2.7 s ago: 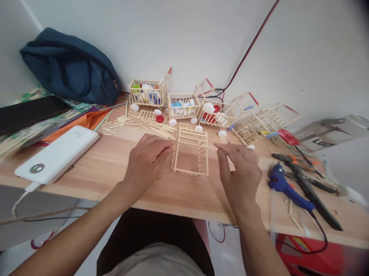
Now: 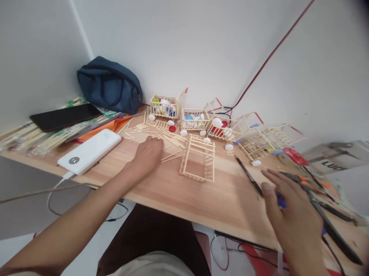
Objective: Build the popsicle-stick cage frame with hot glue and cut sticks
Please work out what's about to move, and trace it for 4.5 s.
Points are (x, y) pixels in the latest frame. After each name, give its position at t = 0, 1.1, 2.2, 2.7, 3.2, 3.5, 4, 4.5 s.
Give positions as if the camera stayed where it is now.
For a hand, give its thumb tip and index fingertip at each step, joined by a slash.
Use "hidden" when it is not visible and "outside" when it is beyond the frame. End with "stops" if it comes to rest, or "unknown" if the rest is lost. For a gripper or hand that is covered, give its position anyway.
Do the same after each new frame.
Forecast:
blue hot glue gun: (282, 201) outside (282, 250) (266, 236) stops
thin wooden stick: hidden (176, 171) (195, 204) (197, 204) (199, 209) stops
left hand: (154, 150)/(159, 153) (183, 172)/(177, 171) (202, 207)/(202, 202) (204, 207)/(206, 204) (207, 210)/(209, 207) stops
right hand: (266, 185)/(261, 171) (337, 217)/(328, 215) (280, 261)/(251, 259) (261, 247)/(242, 255) (264, 249)/(248, 265) (264, 248)/(255, 273) (262, 247)/(258, 275) (262, 246)/outside

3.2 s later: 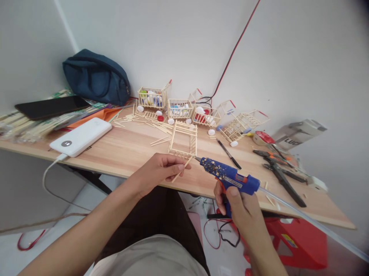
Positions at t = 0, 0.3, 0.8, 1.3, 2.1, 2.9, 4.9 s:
blue hot glue gun: (231, 178) (233, 178) (232, 178) (231, 178) (234, 179) (238, 196) hidden
thin wooden stick: (182, 169) (184, 169) (184, 169) (183, 168) (185, 168) (188, 151) (189, 151)
left hand: (187, 167)/(190, 169) (189, 168)/(192, 170) (188, 167)/(192, 169) (188, 167)/(191, 169) (190, 168)/(192, 170) (197, 150)/(194, 151) (197, 151)/(194, 153)
right hand: (227, 185)/(219, 204) (227, 185)/(224, 208) (226, 184)/(226, 209) (226, 185)/(226, 209) (226, 186)/(225, 208) (228, 204)/(216, 212) unknown

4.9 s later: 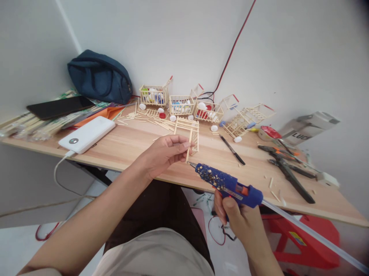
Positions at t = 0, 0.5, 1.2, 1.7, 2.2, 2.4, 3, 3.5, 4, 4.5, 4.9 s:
blue hot glue gun: hidden (230, 187) (273, 162) (270, 164) (268, 165) (264, 161) stops
thin wooden stick: (189, 146) (188, 145) (174, 124) (189, 131) (190, 135) (190, 135) (190, 136) (190, 136) (190, 137) (190, 137) (185, 135)
left hand: (197, 145)/(195, 147) (197, 144)/(194, 147) (179, 123)/(176, 123) (187, 128)/(186, 134) (187, 130)/(185, 137) (189, 130)/(185, 137) (190, 130)/(186, 137) (189, 131)/(185, 138) (188, 131)/(186, 139) (189, 130)/(186, 137) (177, 116)/(178, 118)

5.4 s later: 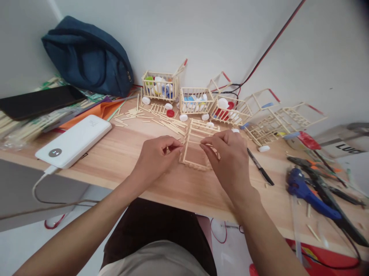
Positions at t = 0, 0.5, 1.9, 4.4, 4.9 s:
blue hot glue gun: (307, 192) (307, 192) (307, 192) (318, 185) (335, 185)
left hand: (180, 149)/(183, 151) (184, 152)/(184, 156) (180, 148)/(182, 151) (192, 158)/(193, 161) (195, 150)/(196, 157)
right hand: (203, 144)/(203, 144) (204, 143)/(205, 144) (209, 142)/(208, 139) (315, 192)/(319, 193) (326, 197)/(329, 195)

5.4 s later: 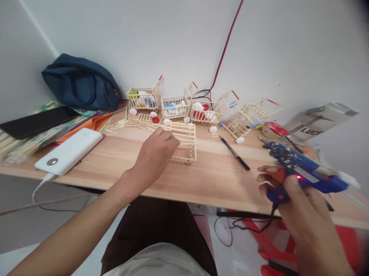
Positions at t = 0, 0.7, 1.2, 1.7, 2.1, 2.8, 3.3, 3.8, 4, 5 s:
blue hot glue gun: (286, 169) (251, 181) (250, 189) (251, 188) (252, 187) (252, 189) (252, 190) (258, 194) (271, 200) (245, 214)
thin wooden stick: hidden (188, 163) (189, 166) (191, 166) (191, 167) (190, 167) (190, 168) (192, 169) (192, 169) (194, 151)
left hand: (176, 145)/(178, 150) (187, 169)/(190, 167) (188, 173)/(190, 174) (189, 174)/(190, 175) (189, 175)/(192, 173) (189, 176)/(192, 172) (189, 176)/(191, 172) (191, 178)/(194, 173) (195, 174)/(194, 171) (200, 160)/(197, 162)

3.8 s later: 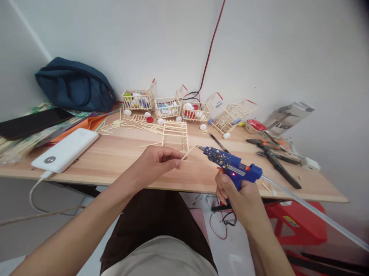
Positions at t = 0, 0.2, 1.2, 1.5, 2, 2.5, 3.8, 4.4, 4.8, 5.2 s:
blue hot glue gun: (234, 166) (241, 168) (225, 179) (223, 179) (224, 179) (225, 179) (256, 175) (259, 166) (260, 163) (253, 157)
thin wooden stick: (184, 156) (184, 155) (185, 139) (183, 140) (184, 139) (185, 139) (178, 134) (170, 134) (177, 137) (177, 139)
left hand: (184, 163)/(187, 160) (187, 159)/(186, 157) (191, 146)/(188, 148) (189, 146)/(184, 149) (190, 146)/(185, 149) (190, 146)/(186, 148) (183, 141)/(178, 140) (168, 134)/(169, 138) (174, 135)/(172, 143) (173, 135)/(171, 143)
right hand: (219, 173)/(222, 186) (224, 175)/(223, 182) (211, 187)/(213, 198) (209, 187)/(213, 197) (210, 187)/(216, 201) (210, 187)/(216, 200) (233, 181)/(231, 185) unknown

